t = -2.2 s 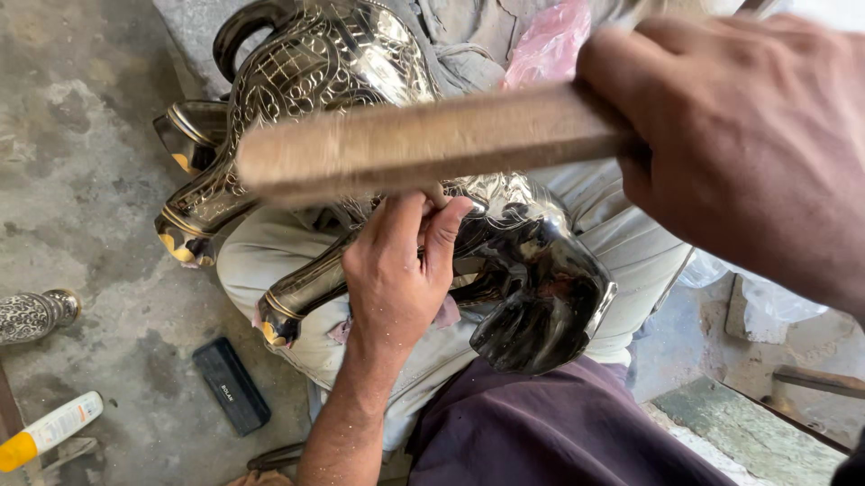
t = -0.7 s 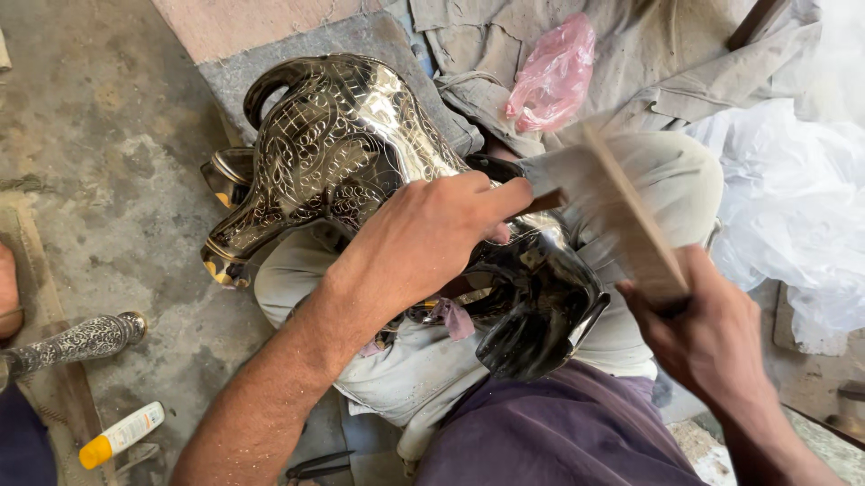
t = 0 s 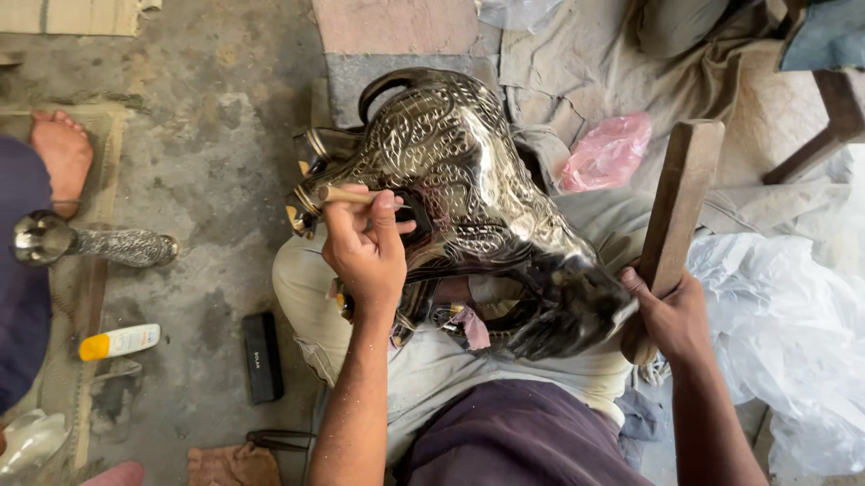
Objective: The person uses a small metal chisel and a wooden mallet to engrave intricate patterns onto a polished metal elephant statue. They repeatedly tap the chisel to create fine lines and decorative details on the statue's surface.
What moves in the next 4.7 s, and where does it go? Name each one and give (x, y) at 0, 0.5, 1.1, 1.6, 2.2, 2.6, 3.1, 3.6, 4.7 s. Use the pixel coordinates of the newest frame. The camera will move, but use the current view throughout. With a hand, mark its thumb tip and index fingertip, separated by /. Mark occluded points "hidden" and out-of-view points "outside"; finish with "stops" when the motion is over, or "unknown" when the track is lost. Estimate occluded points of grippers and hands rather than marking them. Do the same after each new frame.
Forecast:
wooden mallet stick: (672, 236) (637, 194) (647, 183) (657, 184) (655, 97) (714, 169) (684, 294) (722, 304) (736, 223)
small metal chisel: (362, 198) (388, 213) (426, 156) (505, 126) (516, 128) (550, 138) (617, 149) (600, 202) (571, 155)
left hand: (387, 197)/(371, 190) (407, 208)/(394, 205) (454, 153)/(429, 135) (527, 146)/(513, 117) (522, 152)/(521, 114) (533, 163)/(549, 128) (591, 167)/(630, 138) (564, 198)/(598, 191) (531, 164)/(576, 141)
right hand: (627, 277)/(633, 278) (608, 222)/(623, 230) (625, 212)/(638, 210) (659, 218)/(675, 182) (673, 112)/(683, 91) (679, 194)/(702, 174) (656, 299)/(689, 292) (655, 311)/(671, 309) (694, 245)/(715, 219)

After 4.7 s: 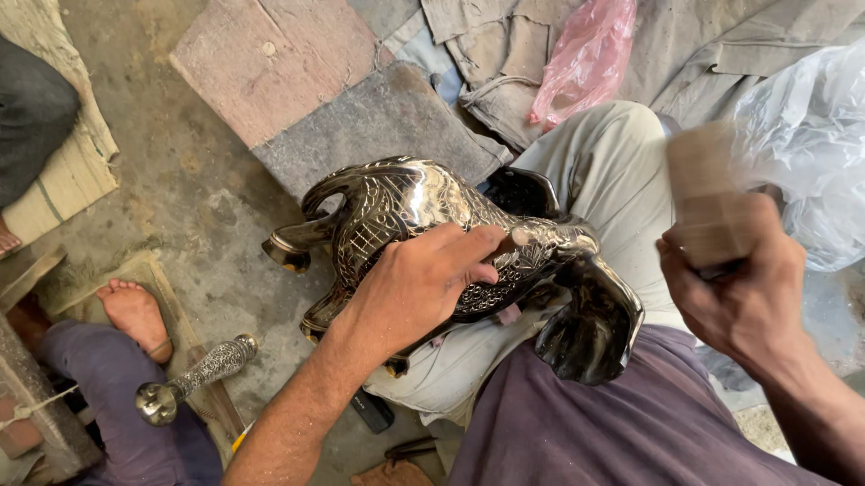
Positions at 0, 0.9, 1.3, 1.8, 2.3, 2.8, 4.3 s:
wooden mallet stick: (712, 216) (666, 200) (674, 199) (547, 151) (509, 107) (573, 156) (567, 128)
small metal chisel: (504, 246) (506, 244) (496, 235) (394, 264) (401, 259) (436, 251) (426, 252)
left hand: (471, 265)/(501, 237) (475, 254)/(502, 234) (450, 248)/(496, 224) (429, 261)/(408, 263) (431, 260)/(411, 265) (455, 262)/(435, 232) (450, 261)/(426, 255)
right hand: (673, 250)/(688, 218) (643, 221)/(667, 195) (634, 219)/(648, 196) (596, 125)/(584, 106) (598, 120)/(539, 92) (626, 143)/(607, 102) (590, 141)/(565, 106)

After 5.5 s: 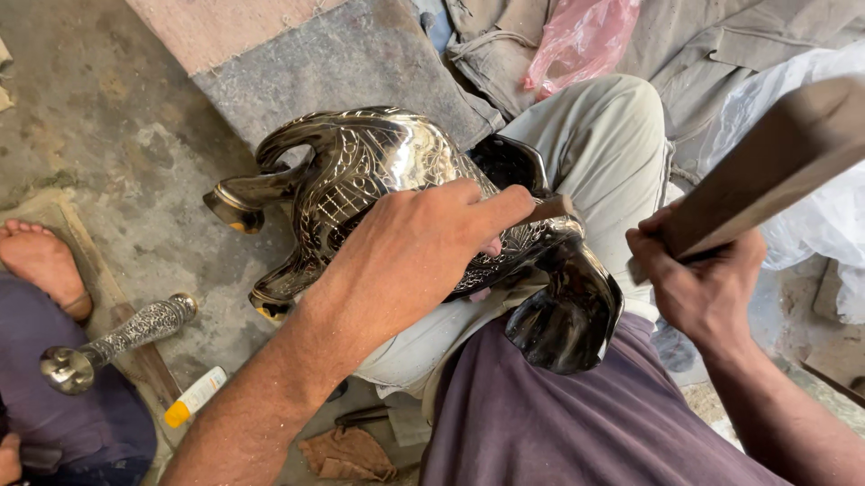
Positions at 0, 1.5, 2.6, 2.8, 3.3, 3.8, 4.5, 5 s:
wooden mallet stick: (730, 196) (693, 85) (694, 156) (658, 186) (695, 197) (693, 221) (701, 224) (691, 218)
small metal chisel: (537, 213) (431, 228) (508, 213) (430, 235) (484, 188) (540, 221) (545, 229) (534, 212)
left hand: (481, 224)/(508, 208) (465, 236)/(435, 213) (481, 244)/(497, 210) (454, 252)/(435, 229) (494, 228)/(496, 178) (509, 219)/(527, 206) (506, 219)/(524, 214) (492, 210)/(502, 205)
right hand: (643, 238)/(663, 222) (687, 142)/(750, 89) (655, 202)/(656, 178) (662, 218)/(681, 193) (649, 250)/(675, 229) (635, 274)/(672, 234) (630, 260)/(666, 234) (638, 244)/(676, 211)

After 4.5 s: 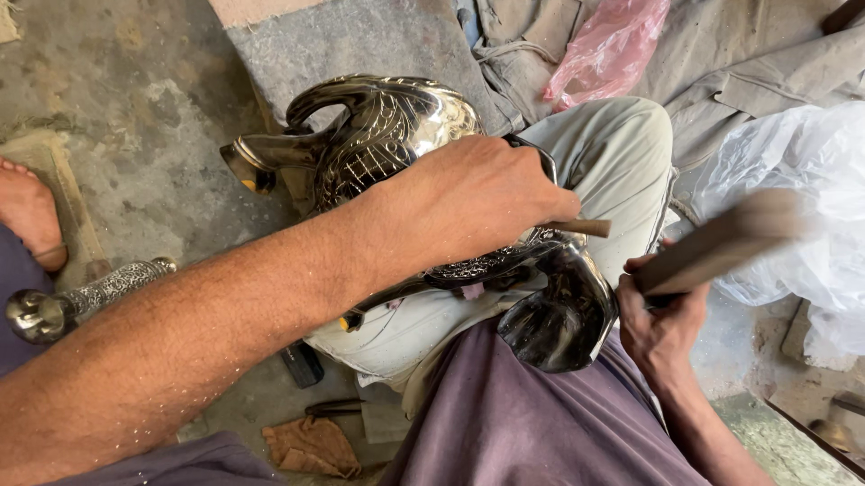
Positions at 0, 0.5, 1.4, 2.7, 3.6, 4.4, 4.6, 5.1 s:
wooden mallet stick: (703, 252) (696, 245) (757, 180) (656, 151) (560, 257) (639, 137) (634, 146) (764, 172)
small metal chisel: (568, 227) (562, 207) (523, 160) (506, 180) hidden (459, 195) (495, 192) (565, 191)
left hand: (531, 212)/(548, 210) (520, 200)/(531, 197) (482, 182)/(500, 157) (482, 215)/(493, 172) (461, 247)/(440, 231) (485, 216)/(459, 189) (507, 223)/(500, 169) (529, 215)/(545, 186)
right hand: (629, 279)/(668, 258) (641, 263)/(683, 236) (673, 224)/(714, 177) (684, 179)/(708, 135) (553, 211)/(562, 165) (688, 162)/(676, 107) (678, 182)/(672, 130) (674, 228)/(711, 184)

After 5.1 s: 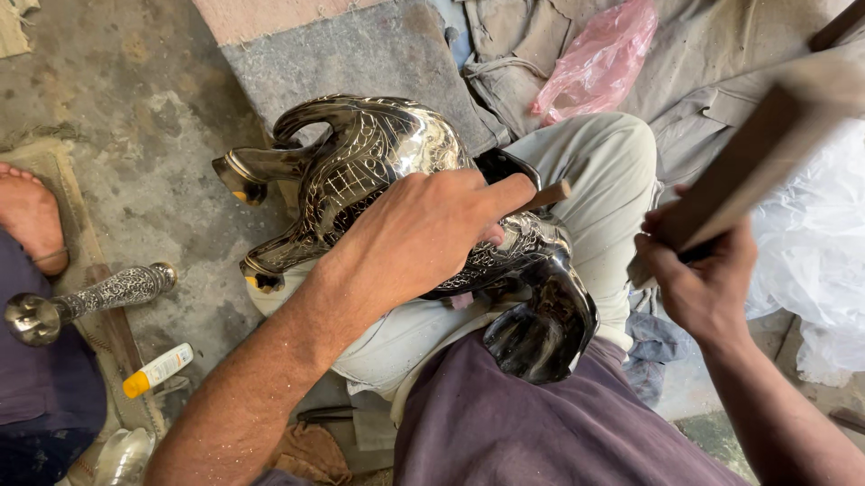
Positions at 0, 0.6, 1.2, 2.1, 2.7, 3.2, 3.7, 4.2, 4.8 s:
wooden mallet stick: (730, 182) (654, 130) (503, 310) (521, 281) (608, 176) (662, 212) (657, 268) (664, 267) (705, 244)
small metal chisel: (537, 201) (456, 191) (396, 271) (397, 263) (461, 232) (523, 201) (547, 248) (553, 218) (546, 230)
left hand: (503, 224)/(518, 197) (466, 229)/(455, 182) (438, 239)/(407, 253) (449, 245)/(422, 232) (458, 239)/(432, 218) (495, 233)/(515, 188) (513, 246)/(534, 237) (517, 236)/(547, 205) (509, 232)/(533, 215)
right hand: (648, 236)/(681, 194) (647, 161)/(669, 126) (548, 228)/(514, 176) (564, 226)/(560, 153) (702, 173)/(683, 111) (635, 261)/(664, 228) (619, 296)/(647, 275) (625, 293)/(655, 279) (634, 271)/(669, 260)

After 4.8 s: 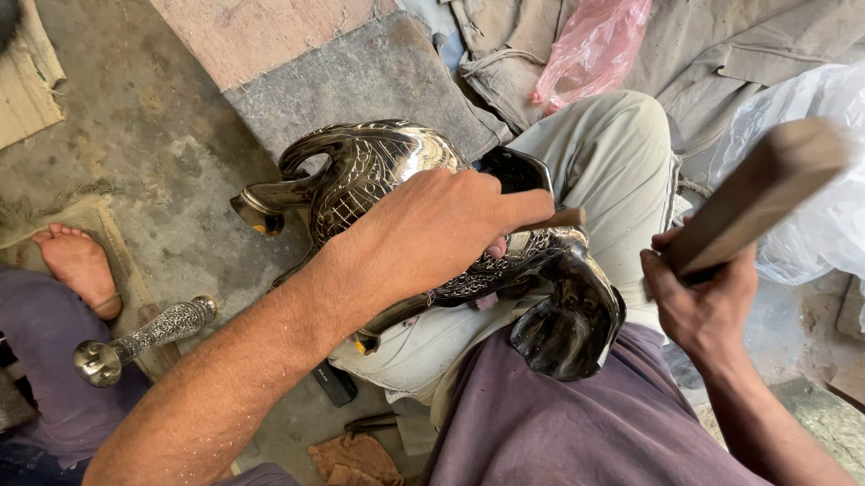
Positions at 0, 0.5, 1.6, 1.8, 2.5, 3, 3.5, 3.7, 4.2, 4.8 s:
wooden mallet stick: (730, 213) (635, 156) (707, 197) (719, 238) (603, 153) (588, 123) (716, 180) (739, 223) (617, 200) (651, 112)
small metal chisel: (546, 221) (488, 187) (554, 217) (560, 222) (411, 232) (439, 214) (551, 209) (556, 230) (498, 193) (482, 184)
left hand: (509, 227)/(532, 207) (490, 226)/(484, 179) (515, 224)/(535, 211) (518, 222)/(537, 212) (454, 228)/(427, 226) (472, 225)/(440, 219) (495, 222)/(516, 211) (502, 232)/(523, 221) (493, 232)/(496, 170) (468, 209)/(478, 178)
right hand: (654, 250)/(692, 234) (658, 168)/(666, 142) (665, 245)/(693, 209) (678, 242)/(696, 231) (623, 145)/(610, 120) (664, 99)/(621, 65) (663, 215)/(687, 191) (653, 240)/(679, 220) (634, 214)/(635, 181) (657, 140)/(679, 102)

